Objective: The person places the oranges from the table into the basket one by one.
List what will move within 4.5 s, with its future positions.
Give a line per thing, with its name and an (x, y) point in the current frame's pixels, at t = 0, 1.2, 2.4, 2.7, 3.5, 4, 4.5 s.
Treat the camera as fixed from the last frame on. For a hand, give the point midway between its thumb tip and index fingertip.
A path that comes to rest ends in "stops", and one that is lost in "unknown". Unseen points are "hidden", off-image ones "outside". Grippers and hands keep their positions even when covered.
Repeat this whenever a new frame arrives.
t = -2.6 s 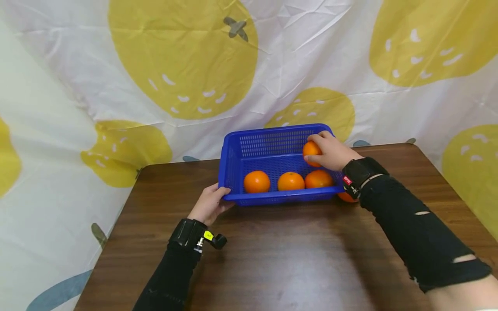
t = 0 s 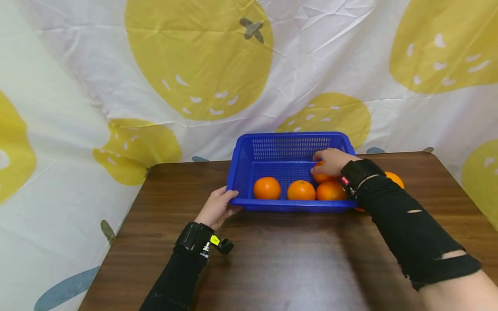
right hand: (304, 165) (332, 153) (366, 167) (366, 171) (363, 172) stops

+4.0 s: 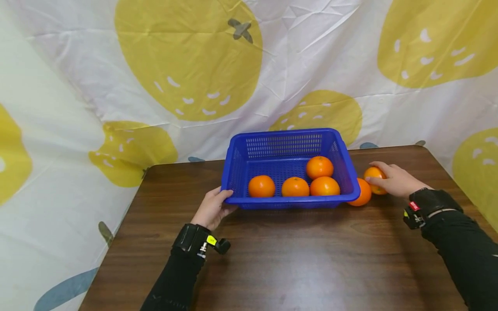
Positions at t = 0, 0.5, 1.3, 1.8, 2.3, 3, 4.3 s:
lighter orange: (377, 180) (378, 180) (383, 176) (382, 170) (373, 158) (359, 150) (311, 149)
right hand: (355, 170) (356, 170) (361, 167) (359, 161) (351, 150) (339, 142) (297, 148)

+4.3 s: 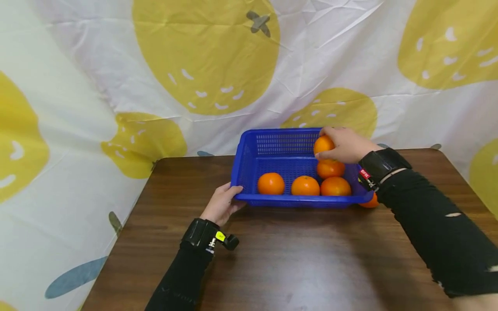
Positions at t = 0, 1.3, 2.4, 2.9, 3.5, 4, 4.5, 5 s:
lighter orange: (325, 149) (304, 163) (301, 167) stops
right hand: (309, 146) (288, 159) (286, 162) (287, 161) (316, 136) (359, 146) (359, 173) (355, 178)

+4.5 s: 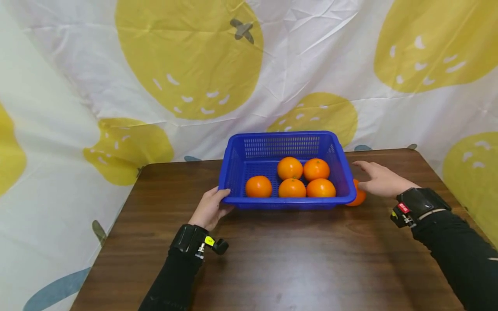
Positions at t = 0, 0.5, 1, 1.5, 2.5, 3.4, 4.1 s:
darker orange: (355, 193) (355, 193) (354, 192) (354, 192) (357, 188) (364, 179) (367, 172)
right hand: (343, 173) (338, 178) (333, 185) (332, 187) (338, 185) (346, 176) (349, 170)

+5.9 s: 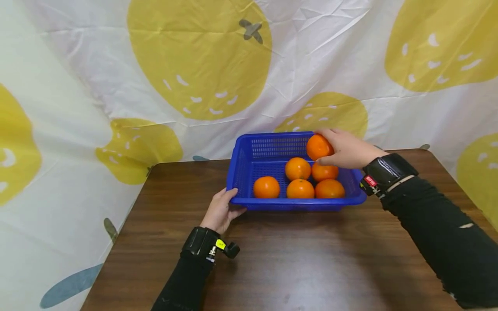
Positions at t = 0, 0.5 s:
darker orange: (320, 148) (310, 150)

